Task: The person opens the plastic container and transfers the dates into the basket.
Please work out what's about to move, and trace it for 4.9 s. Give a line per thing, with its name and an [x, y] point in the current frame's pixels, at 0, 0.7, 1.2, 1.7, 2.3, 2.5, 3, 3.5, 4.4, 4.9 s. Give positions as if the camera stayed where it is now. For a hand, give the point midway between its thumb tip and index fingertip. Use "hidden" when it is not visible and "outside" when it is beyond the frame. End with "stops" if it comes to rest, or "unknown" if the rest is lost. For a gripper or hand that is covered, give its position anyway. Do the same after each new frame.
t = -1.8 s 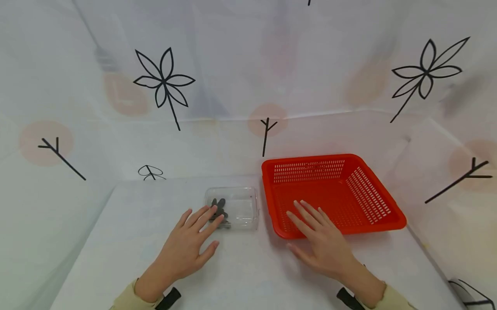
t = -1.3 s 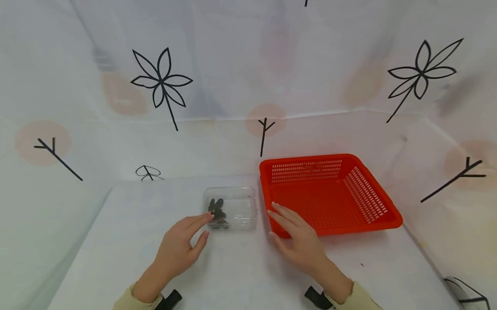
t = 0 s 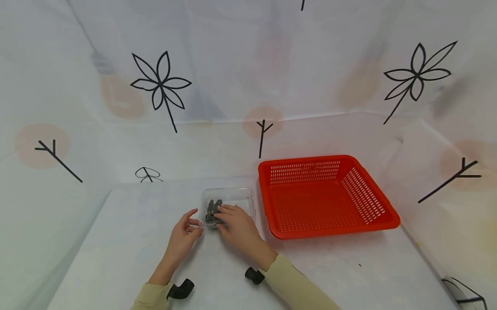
right hand: [223, 220] [223, 220] [217, 220] [215, 220] [217, 220] [217, 220] [216, 219] [215, 213] [224, 220] [241, 216]

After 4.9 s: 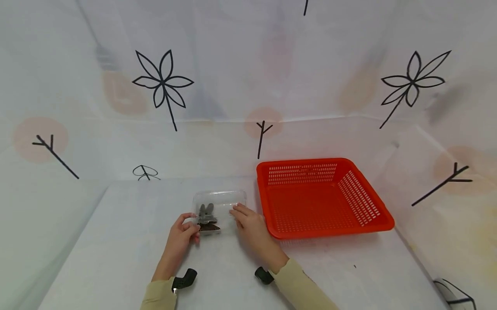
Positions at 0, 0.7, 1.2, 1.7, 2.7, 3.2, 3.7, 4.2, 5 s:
dark brown date: [210, 208] [210, 208] [210, 208] [210, 208] [210, 208] [213, 225] [212, 224] [211, 225] [217, 213]
right hand: [240, 215] [244, 199] [245, 196] [233, 196] [218, 211] [220, 218] [218, 222] [218, 224] [223, 212]

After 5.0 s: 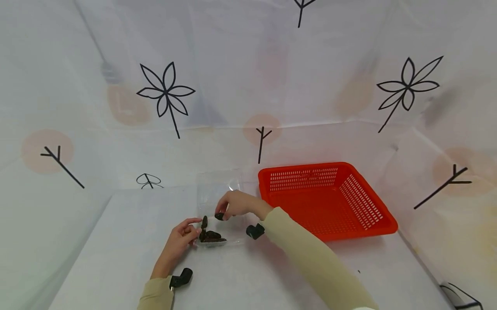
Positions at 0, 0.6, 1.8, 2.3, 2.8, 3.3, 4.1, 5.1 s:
dark brown date: [219, 216] [247, 197] [287, 208] stops
right hand: [226, 218] [253, 198] [294, 209] [296, 206] [286, 195] [261, 193] [229, 213] [219, 235]

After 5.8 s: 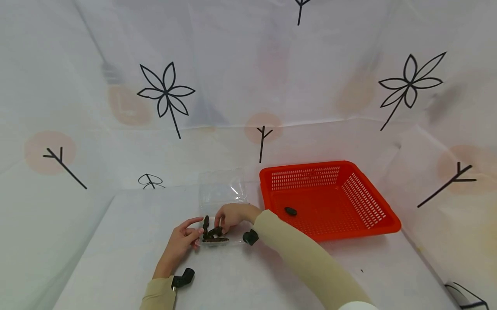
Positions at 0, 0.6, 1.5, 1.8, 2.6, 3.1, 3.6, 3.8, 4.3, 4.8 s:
dark brown date: [217, 230] [225, 221] [263, 198] [279, 197] [300, 205] [300, 211] stops
right hand: [226, 232] [231, 223] [270, 201] [286, 199] [307, 208] [310, 207] [299, 198] [291, 196] [271, 196] [247, 205]

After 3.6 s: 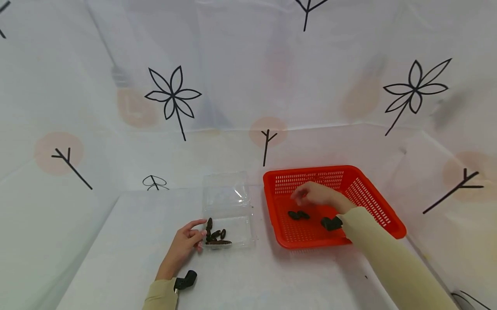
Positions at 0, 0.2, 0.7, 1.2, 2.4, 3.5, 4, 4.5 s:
dark brown date: [223, 233] [223, 233] [223, 233] [223, 233] hidden [231, 239] [234, 226] [255, 206]
right hand: [303, 202] [295, 199] [274, 199] [251, 208] [228, 240] [234, 237] [237, 226] [260, 205]

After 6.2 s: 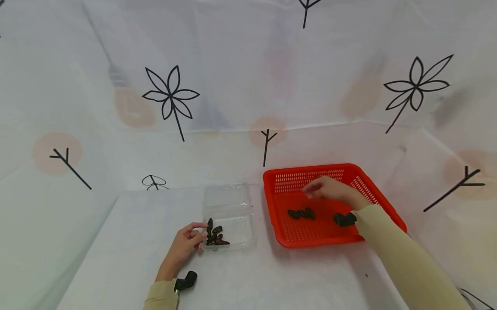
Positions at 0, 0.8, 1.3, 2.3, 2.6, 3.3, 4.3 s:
right hand: [313, 195] [272, 191] [251, 198] [228, 227] [228, 240] [227, 244] [229, 236]

